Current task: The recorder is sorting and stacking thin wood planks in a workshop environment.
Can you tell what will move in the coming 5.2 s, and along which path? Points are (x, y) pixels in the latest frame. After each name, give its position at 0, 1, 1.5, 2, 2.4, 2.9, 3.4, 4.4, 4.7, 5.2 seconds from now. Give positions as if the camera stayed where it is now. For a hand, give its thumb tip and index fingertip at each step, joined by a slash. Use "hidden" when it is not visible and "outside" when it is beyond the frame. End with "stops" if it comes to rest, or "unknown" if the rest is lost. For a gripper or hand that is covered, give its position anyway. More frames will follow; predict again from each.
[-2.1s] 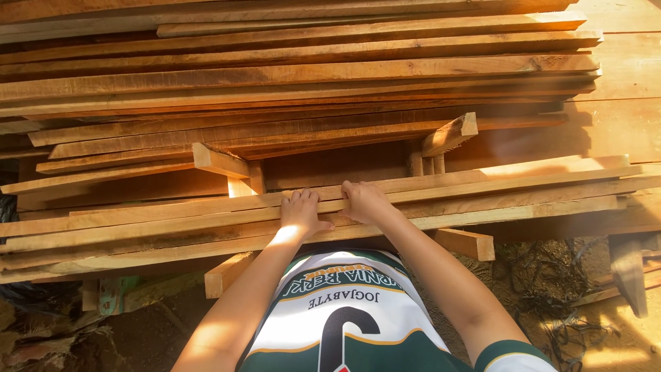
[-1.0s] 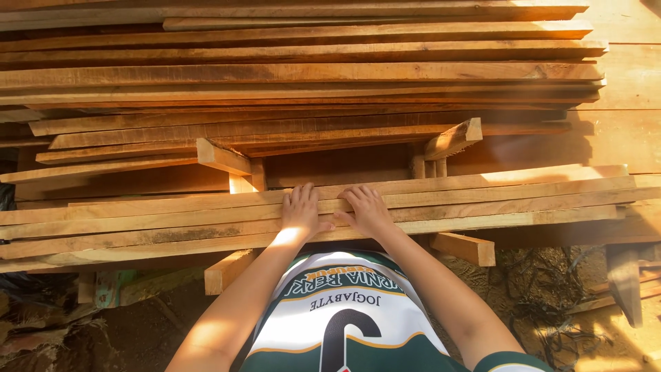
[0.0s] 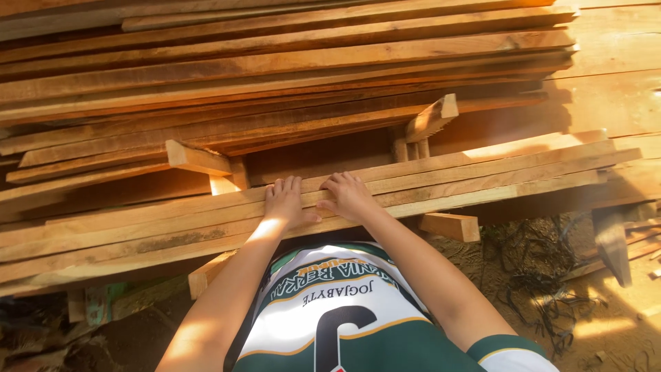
long reddish-brown wood plank: (284, 41) (284, 41) (284, 41) (284, 41) (284, 41) (284, 41) (284, 41) (288, 24) (302, 40) (312, 128)
left hand: (318, 220)/(298, 179) (316, 219)/(297, 179) (318, 215)/(299, 175) (318, 239)/(306, 190) (316, 237)/(306, 190) (326, 216)/(309, 192) (330, 113)/(322, 109) (286, 41)/(274, 14) (282, 50)/(265, 29) (297, 132)/(259, 130)
right hand: (320, 205)/(323, 190) (323, 202)/(323, 190) (316, 200)/(316, 195) (310, 179)/(325, 174) (305, 180)/(328, 181) (308, 182)/(316, 169) (302, 23)/outside (291, 38)/outside (342, 52)/(349, 37) (338, 132)/(353, 130)

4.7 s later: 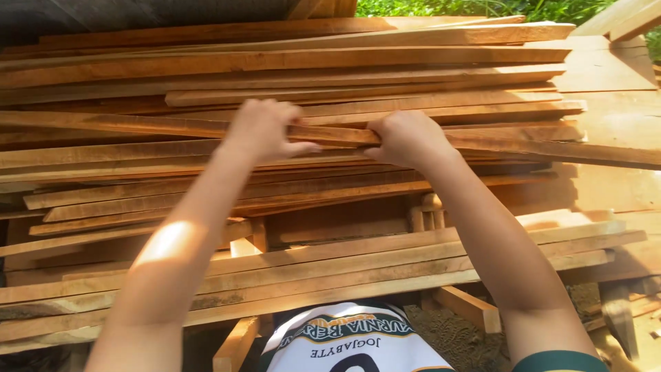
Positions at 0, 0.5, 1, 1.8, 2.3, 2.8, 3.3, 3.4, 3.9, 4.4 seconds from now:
long reddish-brown wood plank: (330, 135) (340, 229) (326, 248) (325, 253) stops
left hand: (313, 150)/(297, 127) (329, 245)/(288, 233) (314, 261)/(293, 254) (313, 272)/(300, 250) (311, 274)/(299, 251) (311, 276)/(299, 250) (312, 274)/(301, 247) stops
right hand: (371, 156)/(377, 138) (368, 244)/(379, 231) (349, 259)/(359, 239) (344, 265)/(352, 246) (346, 262)/(350, 245) (344, 261)/(347, 244) (340, 262)/(337, 245) (335, 260)/(335, 244) (333, 261)/(341, 248) (330, 261)/(340, 247)

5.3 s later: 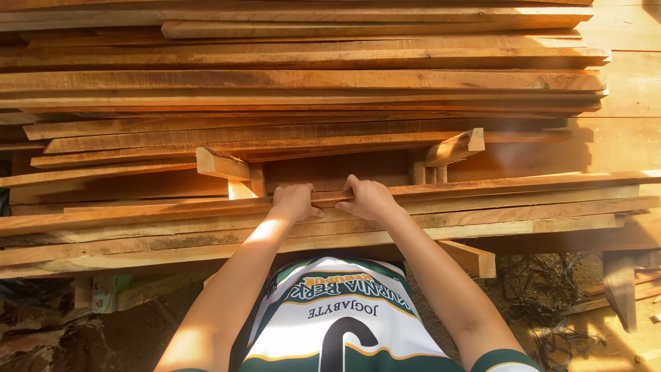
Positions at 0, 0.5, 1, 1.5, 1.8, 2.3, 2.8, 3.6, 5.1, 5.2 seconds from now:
left hand: (319, 216)/(312, 196) (319, 217)/(310, 194) (318, 213)/(312, 192) (320, 216)/(312, 195) (318, 216)/(310, 196) (319, 216)/(310, 195) (322, 213)/(311, 193) (318, 215)/(314, 191) (334, 234)/(309, 187) (335, 234)/(309, 186)
right hand: (339, 208)/(349, 194) (335, 207)/(338, 189) (336, 206)/(339, 188) (336, 207)/(340, 190) (334, 208)/(341, 193) (332, 181)/(351, 193) (341, 183)/(351, 190) (334, 206)/(344, 190) (335, 180)/(352, 190) (336, 181)/(353, 190)

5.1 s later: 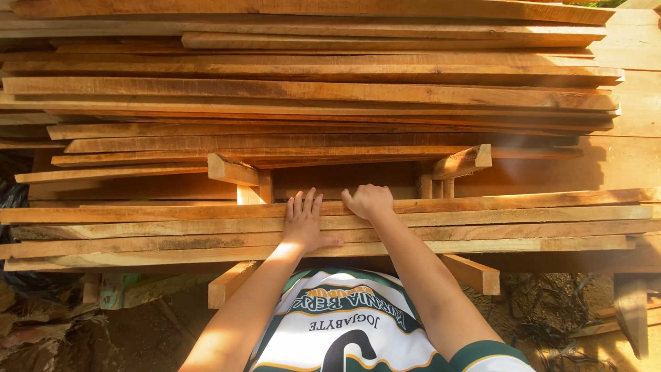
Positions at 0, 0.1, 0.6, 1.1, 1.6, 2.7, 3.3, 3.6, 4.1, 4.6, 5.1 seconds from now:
left hand: (342, 245)/(319, 196) (342, 244)/(320, 196) (340, 244)/(319, 195) (342, 244)/(319, 197) (335, 249)/(319, 198) (327, 233)/(318, 199) (325, 233)/(319, 200) (326, 229)/(317, 205) (336, 240)/(320, 201) (336, 240)/(321, 198) (321, 260)/(328, 204)
right hand: (346, 191)/(362, 201) (346, 192)/(362, 201) (347, 192)/(359, 203) (346, 219)/(350, 197) (339, 230)/(355, 198) (348, 218)/(356, 199) (340, 213)/(346, 200) (338, 208)/(349, 203) (343, 191)/(364, 203) (339, 235)/(354, 194) (354, 261)/(342, 205)

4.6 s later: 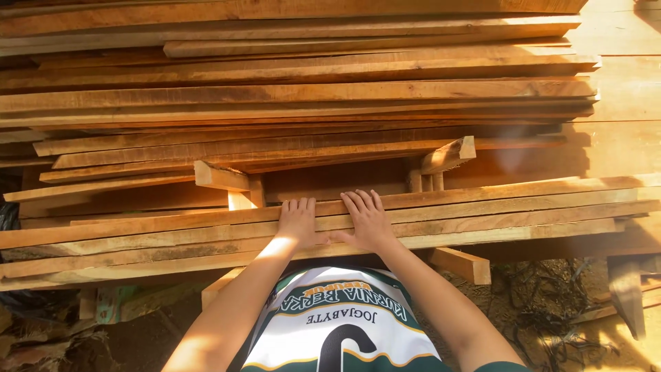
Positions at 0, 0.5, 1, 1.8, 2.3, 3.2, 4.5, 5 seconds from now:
long reddish-brown wood plank: (330, 208) (328, 212) (334, 209) (353, 207) (379, 203) (377, 204) (261, 222) (266, 220)
left hand: (329, 242)/(311, 202) (316, 263)/(318, 206) (338, 242)/(325, 201) (363, 234)/(342, 205) (412, 188)/(393, 197) (405, 189)/(391, 199) (243, 247)/(275, 255) (245, 244)/(273, 254)
right hand: (331, 237)/(342, 195) (348, 262)/(332, 207) (343, 253)/(346, 228) (410, 222)/(395, 229) (451, 227)/(420, 224) (451, 216)/(419, 227) (264, 219)/(303, 216) (281, 216)/(288, 205)

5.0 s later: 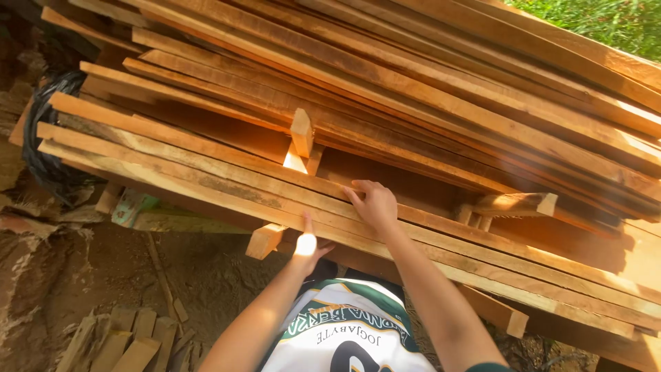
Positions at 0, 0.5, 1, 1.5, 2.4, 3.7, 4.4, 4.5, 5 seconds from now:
long reddish-brown wood plank: (330, 189) (368, 207) (377, 210) (383, 211) (392, 194) (347, 174) stops
long pale wood plank: (326, 205) (364, 222) (374, 225) (379, 226) (389, 208) (352, 195) stops
bundle of thin wood planks: (322, 221) (359, 236) (368, 238) (374, 242) (384, 222) (342, 209) stops
left hand: (304, 203)/(314, 224) (306, 219)/(323, 229) (305, 220)/(320, 236) (311, 221)/(318, 229) (371, 239)/(356, 203) (424, 238)/(394, 197) (421, 237)/(383, 203) (422, 237)/(385, 201) (522, 306)/(508, 251)
right hand: (347, 191)/(354, 185) (433, 267)/(416, 278) (436, 261)/(414, 283) (469, 264)/(431, 253) (419, 246)/(449, 221) (482, 276)/(512, 259) (502, 279)/(522, 258) (502, 278)/(522, 257) (562, 279)/(575, 272)

